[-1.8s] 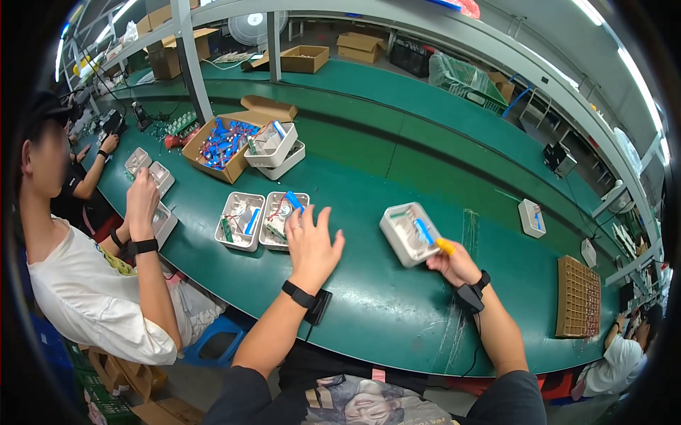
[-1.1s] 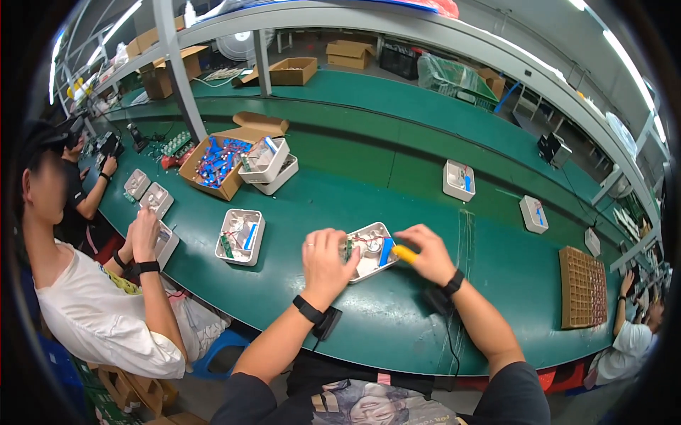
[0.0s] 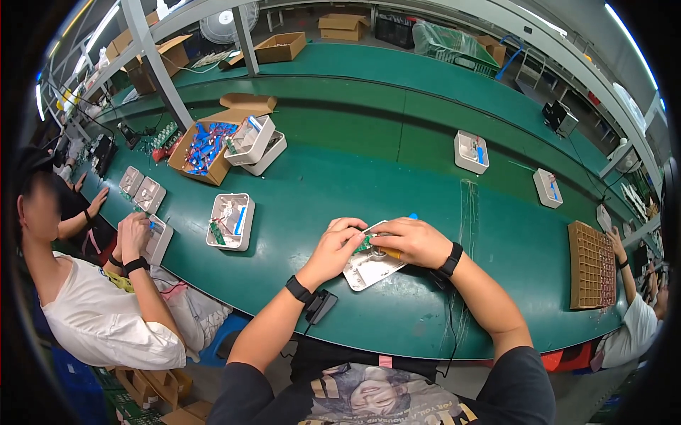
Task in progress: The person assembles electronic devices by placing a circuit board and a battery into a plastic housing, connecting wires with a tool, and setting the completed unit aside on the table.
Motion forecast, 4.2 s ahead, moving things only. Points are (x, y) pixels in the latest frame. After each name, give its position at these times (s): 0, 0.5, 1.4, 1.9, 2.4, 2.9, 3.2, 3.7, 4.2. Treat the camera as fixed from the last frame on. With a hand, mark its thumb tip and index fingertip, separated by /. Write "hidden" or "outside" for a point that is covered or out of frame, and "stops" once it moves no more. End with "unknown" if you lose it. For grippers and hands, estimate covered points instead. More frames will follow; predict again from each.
white plastic housing: (373, 260) (370, 256) (374, 265) (384, 261) (378, 265) (379, 272) stops
green circuit board: (364, 244) (367, 217) (359, 242) (369, 232) (359, 239) (365, 244) stops
left hand: (361, 238)/(363, 240) (359, 261)/(346, 235) (363, 254)/(359, 227) (369, 250)/(367, 220) (364, 252)/(359, 223) (365, 257)/(363, 239) (364, 258)/(361, 239) (363, 260)/(363, 235) (365, 260)/(365, 235)
right hand: (384, 250)/(374, 242) (385, 230)/(385, 224) (385, 247)/(378, 236) (397, 236)/(389, 228) (385, 240)/(380, 230) (391, 246)/(387, 238) stops

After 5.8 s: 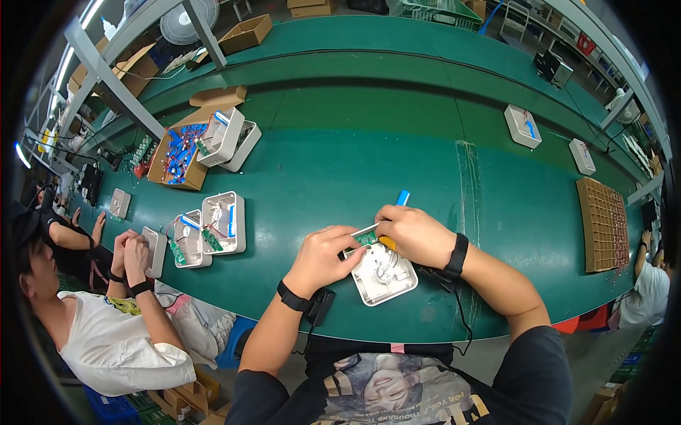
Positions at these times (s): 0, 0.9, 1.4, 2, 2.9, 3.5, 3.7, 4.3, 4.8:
white plastic housing: (381, 269) (358, 246) (353, 244) (352, 243) (356, 254) (353, 248) (355, 246) (433, 128) (457, 125)
white plastic housing: (222, 222) (222, 222) (222, 222) (222, 222) (222, 222) (222, 222) (222, 222) (221, 220) (313, 222)
green circuit board: (365, 240) (352, 220) (350, 219) (349, 216) (355, 218) (352, 211) (354, 209) hidden hidden
blue cylindrical battery: (401, 200) (401, 200) (401, 200) (401, 200) (379, 235) (370, 235) (372, 237) (448, 129) (471, 130)
green circuit board: (211, 239) (211, 239) (211, 239) (211, 239) (211, 239) (211, 239) (211, 239) (207, 236) (293, 236)
left hand: (363, 248)/(357, 245) (351, 231)/(342, 235) (350, 230)/(343, 234) (348, 229)/(348, 224) (352, 232)/(354, 227) (349, 226)/(349, 220) (348, 222)/(347, 212) (247, 235)/(240, 229) (326, 263)/(325, 248)
right hand: (389, 238)/(382, 233) (374, 232)/(373, 223) (379, 228)/(374, 218) (378, 239)/(358, 229) (386, 225)/(377, 210) (391, 229)/(389, 220) (406, 251)/(403, 242) (446, 145)/(450, 138) (366, 239)/(352, 226)

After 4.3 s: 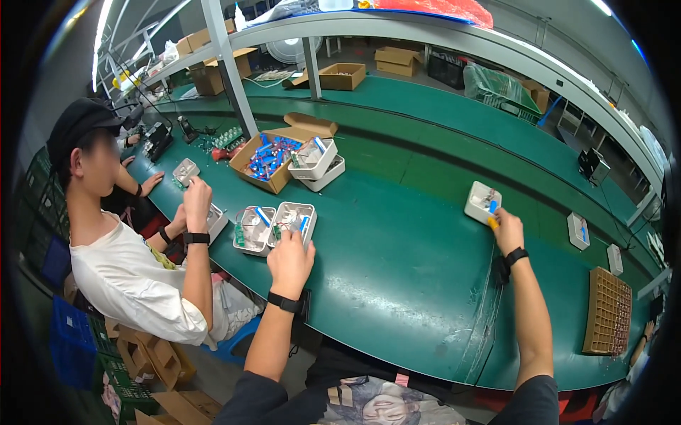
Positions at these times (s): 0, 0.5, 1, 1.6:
white plastic housing: (483, 203) (502, 197) stops
white plastic housing: (293, 224) (376, 249) (406, 261) (403, 270)
blue cylindrical battery: (494, 206) (511, 202) stops
green circuit board: (277, 232) (358, 254) (397, 247) (394, 253)
left hand: (311, 245)/(305, 238) (372, 287)/(377, 274) (384, 251)/(386, 239) (393, 256)/(391, 255)
right hand: (489, 221)/(493, 216) (410, 277)/(403, 263) (399, 290)/(393, 273) (417, 258)/(412, 248)

